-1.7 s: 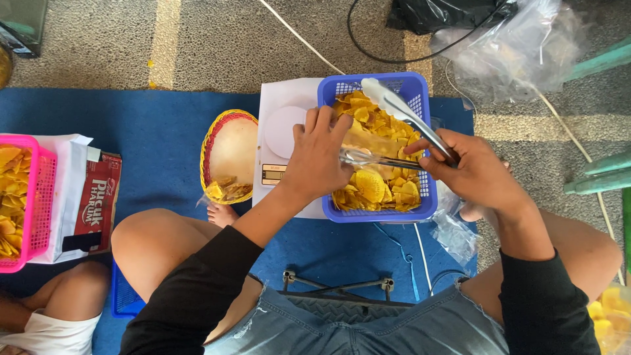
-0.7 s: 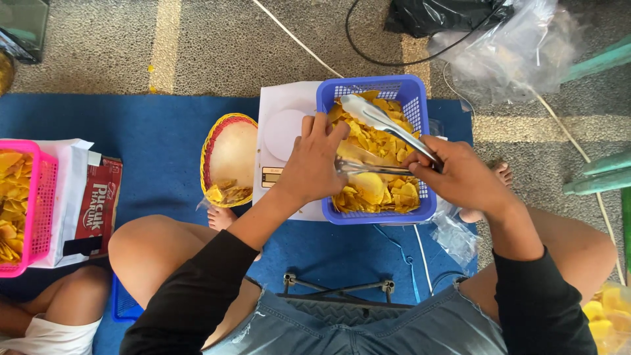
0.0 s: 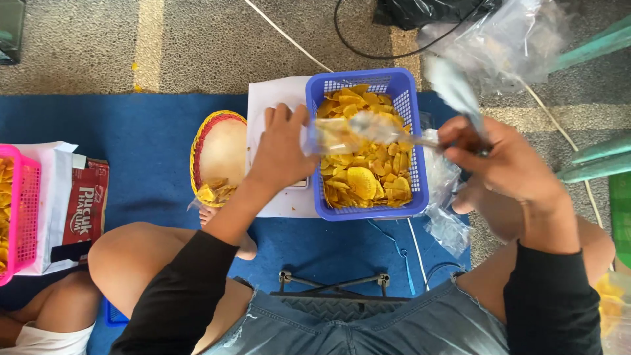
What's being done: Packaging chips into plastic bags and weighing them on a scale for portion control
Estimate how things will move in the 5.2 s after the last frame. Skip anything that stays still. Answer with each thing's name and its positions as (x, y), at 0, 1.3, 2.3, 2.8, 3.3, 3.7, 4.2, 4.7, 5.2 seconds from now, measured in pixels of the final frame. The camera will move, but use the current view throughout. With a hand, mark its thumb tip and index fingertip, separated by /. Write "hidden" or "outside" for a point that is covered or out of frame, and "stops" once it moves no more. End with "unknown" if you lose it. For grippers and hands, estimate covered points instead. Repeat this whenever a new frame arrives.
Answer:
metal tongs: (446, 123) (376, 166) (407, 170) (433, 120) (406, 110) (400, 118) (402, 128) (412, 127) (409, 136)
clear plastic bag: (340, 136) (339, 114) (335, 122) (323, 107) (330, 109) (323, 105) (339, 113) (346, 107) (355, 126)
large round yellow chip: (361, 182) (361, 182) (362, 187) (373, 104) (349, 74) (333, 92) (331, 110) (346, 101) (338, 133)
left hand: (316, 156)/(307, 124) (319, 149)/(317, 110) (321, 157)/(309, 124) (318, 140)/(294, 115) (325, 142)/(301, 109) (326, 134)/(295, 106) (341, 140)/(314, 98) (316, 109)/(317, 106) (332, 123)/(351, 106)
right hand: (447, 156)/(440, 142) (367, 173)/(387, 170) (401, 177)/(402, 169) (439, 131)/(442, 120) (408, 122)/(414, 110) (403, 129)/(410, 116) (409, 138)/(411, 128) (420, 136)/(412, 136) (422, 146)/(418, 131)

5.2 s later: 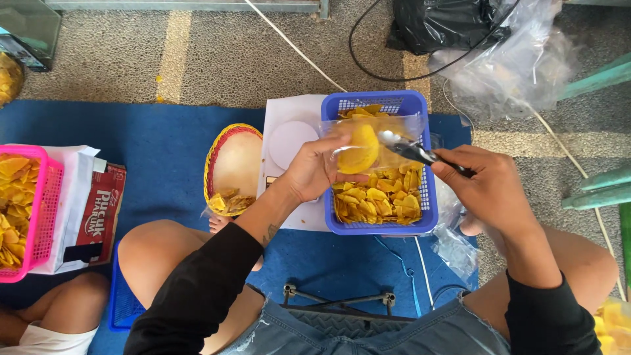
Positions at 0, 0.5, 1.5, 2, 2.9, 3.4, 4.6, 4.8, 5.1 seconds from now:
metal tongs: (422, 155) (433, 146) (426, 151) (435, 157) (410, 181) (474, 138) (423, 162) (418, 163) (410, 165)
clear plastic bag: (371, 143) (373, 139) (364, 139) (345, 109) (347, 108) (349, 119) (365, 141) (371, 148) (373, 154)
large round yellow chip: (358, 149) (352, 141) (337, 145) (316, 124) (322, 124) (318, 130) (338, 150) (343, 157) (348, 162)
broad yellow chip: hidden hidden hidden hidden (356, 181) (419, 104) (365, 145) (359, 146) (353, 150)
left hand: (349, 140)/(367, 125) (351, 145)/(359, 123) (322, 106)/(349, 121) (278, 90)/(322, 99) (323, 118)/(321, 102) (318, 132)/(319, 114) (341, 151)/(341, 134) (353, 155)/(358, 135) (365, 138)/(360, 136)
right hand: (435, 165)/(431, 151) (443, 161)/(438, 140) (434, 163)/(432, 146) (437, 166)/(446, 160) (408, 186)/(414, 187) (484, 145)/(478, 158) (437, 169)/(430, 168) (430, 170)/(424, 169) (423, 173)/(419, 165)

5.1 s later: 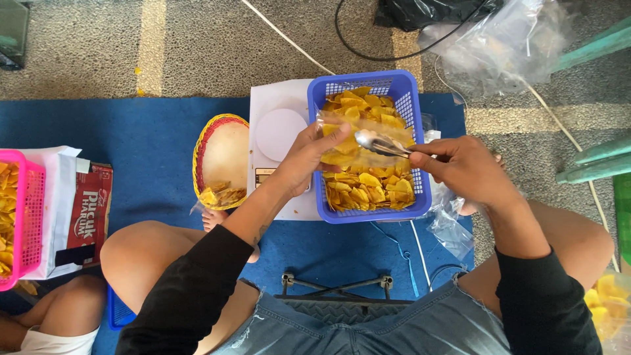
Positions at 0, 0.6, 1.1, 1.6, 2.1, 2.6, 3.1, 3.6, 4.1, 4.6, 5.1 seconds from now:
metal tongs: (400, 151) (385, 158) (394, 148) (398, 149) (374, 165) (409, 141) (402, 152) (392, 163) (400, 161) (408, 156) (399, 142)
clear plastic bag: (361, 141) (355, 152) (341, 143) (317, 121) (319, 121) (315, 120) stops
large round yellow chip: (335, 151) (329, 154) (320, 151) (293, 133) (296, 133) (291, 132) stops
broad yellow chip: (340, 138) (332, 149) hidden hidden hidden hidden hidden hidden hidden hidden hidden
left hand: (351, 125)/(347, 123) (321, 114)/(323, 138) (303, 120)/(311, 134) (270, 106)/(281, 122) (277, 103)/(286, 121) (272, 103)/(282, 117) (280, 101)/(283, 118) (278, 103)/(274, 121) (279, 101)/(274, 120) (277, 100)/(273, 119) (284, 100)/(277, 120)
right hand: (414, 158)/(409, 150) (393, 162)/(393, 152) (400, 158)/(401, 144) (403, 161)/(407, 147) (367, 178)/(371, 152) (409, 148)/(420, 143) (398, 162)/(407, 149) (387, 169)/(393, 161) (394, 170)/(404, 158) (413, 163)/(412, 152) (398, 151)/(404, 139)

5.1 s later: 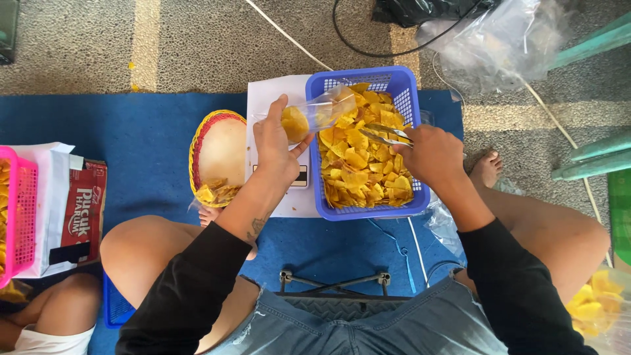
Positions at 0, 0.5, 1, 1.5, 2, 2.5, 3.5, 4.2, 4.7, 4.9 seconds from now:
metal tongs: (399, 139) (417, 119) (422, 112) (425, 161) (425, 159) (414, 119) (407, 132) (404, 132) (406, 132) (414, 125)
large round yellow chip: (294, 124) (289, 125) (294, 125) (291, 124) (291, 124) (301, 130) (308, 134) (302, 127) (308, 135) (312, 139)
fan-shaped yellow chip: hidden (362, 110) (370, 100) (379, 159) (375, 148) (364, 79) (340, 113) (345, 104) (337, 112) (338, 113)
left hand: (284, 96)/(277, 116) (272, 93)/(271, 118) (273, 97)/(277, 123) (269, 94)/(272, 120) (269, 94)/(273, 120) (278, 99)/(284, 123) (289, 103)/(296, 122) (276, 100)/(282, 117) (282, 103)/(294, 124) (285, 109)/(302, 130)
right hand: (398, 148)/(404, 136) (418, 128)/(424, 117) (424, 119)/(431, 110) (425, 165)/(431, 164) (424, 160)/(425, 158) (414, 128)/(421, 113) (412, 137)/(417, 122) (409, 140)/(414, 131) (409, 137)/(415, 125) (421, 135)/(424, 118)

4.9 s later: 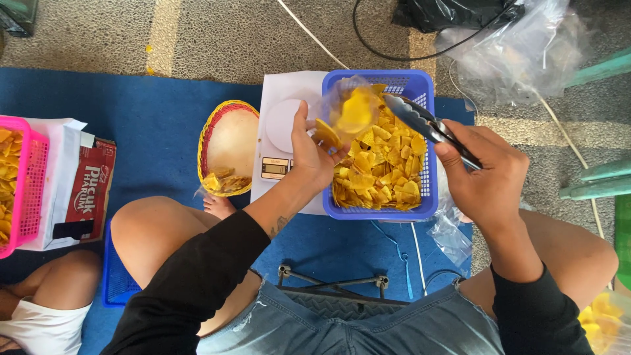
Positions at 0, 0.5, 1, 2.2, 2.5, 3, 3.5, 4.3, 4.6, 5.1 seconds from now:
metal tongs: (434, 129) (445, 118) (396, 154) (395, 178) stops
clear plastic bag: (344, 112) (344, 110) (323, 91) (271, 98) (274, 98) (268, 98) (268, 97) (277, 95) stops
large round yellow chip: (326, 135) (324, 124) (306, 110) (264, 117) (265, 118) (261, 116) (264, 113) (273, 111) stops
fan-shaped yellow chip: (355, 111) (336, 115) (311, 101) (268, 107) (269, 106) (264, 105) (267, 105) (276, 102) stops
left hand: (302, 104)/(317, 126) (305, 92)/(321, 101) (286, 72)/(297, 92) (237, 87)/(259, 98) (239, 88)/(259, 99) (235, 82)/(253, 99) (239, 88)/(260, 96) (251, 84)/(269, 99) stops
right hand: (439, 140)/(444, 123) (451, 132)/(454, 117) (381, 164)/(406, 149) (459, 221)/(457, 218) (457, 225)/(457, 215) (461, 220)/(471, 212) (453, 213)/(482, 206) (447, 209)/(478, 205) (456, 212)/(480, 202) (468, 211)/(480, 206)

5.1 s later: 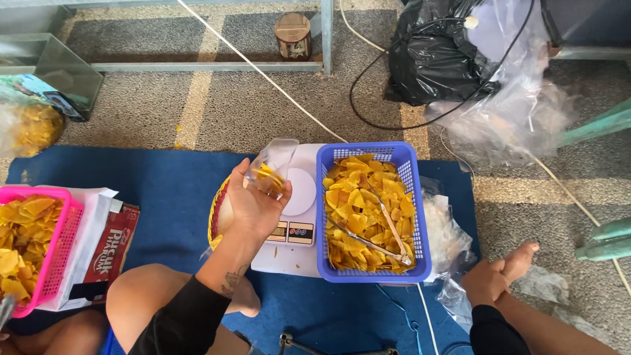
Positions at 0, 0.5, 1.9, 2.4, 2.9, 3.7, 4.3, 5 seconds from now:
metal tongs: (380, 236) (380, 236) (380, 236) (380, 236) (380, 236) (367, 214) (384, 204) (401, 212)
clear plastic bag: (272, 168) (272, 164) (257, 141) (250, 147) (271, 149) (316, 162) (304, 162) (308, 163)
large round yellow chip: (267, 180) (268, 178) (254, 163) (248, 169) (263, 168) (298, 173) (287, 176) (290, 177)
fan-shaped yellow chip: (270, 173) (271, 170) (258, 151) (251, 157) (267, 159) (304, 165) (293, 168) (296, 169)
left hand: (248, 158)/(264, 171) (248, 155)/(265, 167) (226, 148)/(257, 141) (221, 154)/(250, 148) (240, 150)/(264, 151) (288, 147)/(297, 159) (274, 150)/(285, 160) (275, 155)/(287, 161)

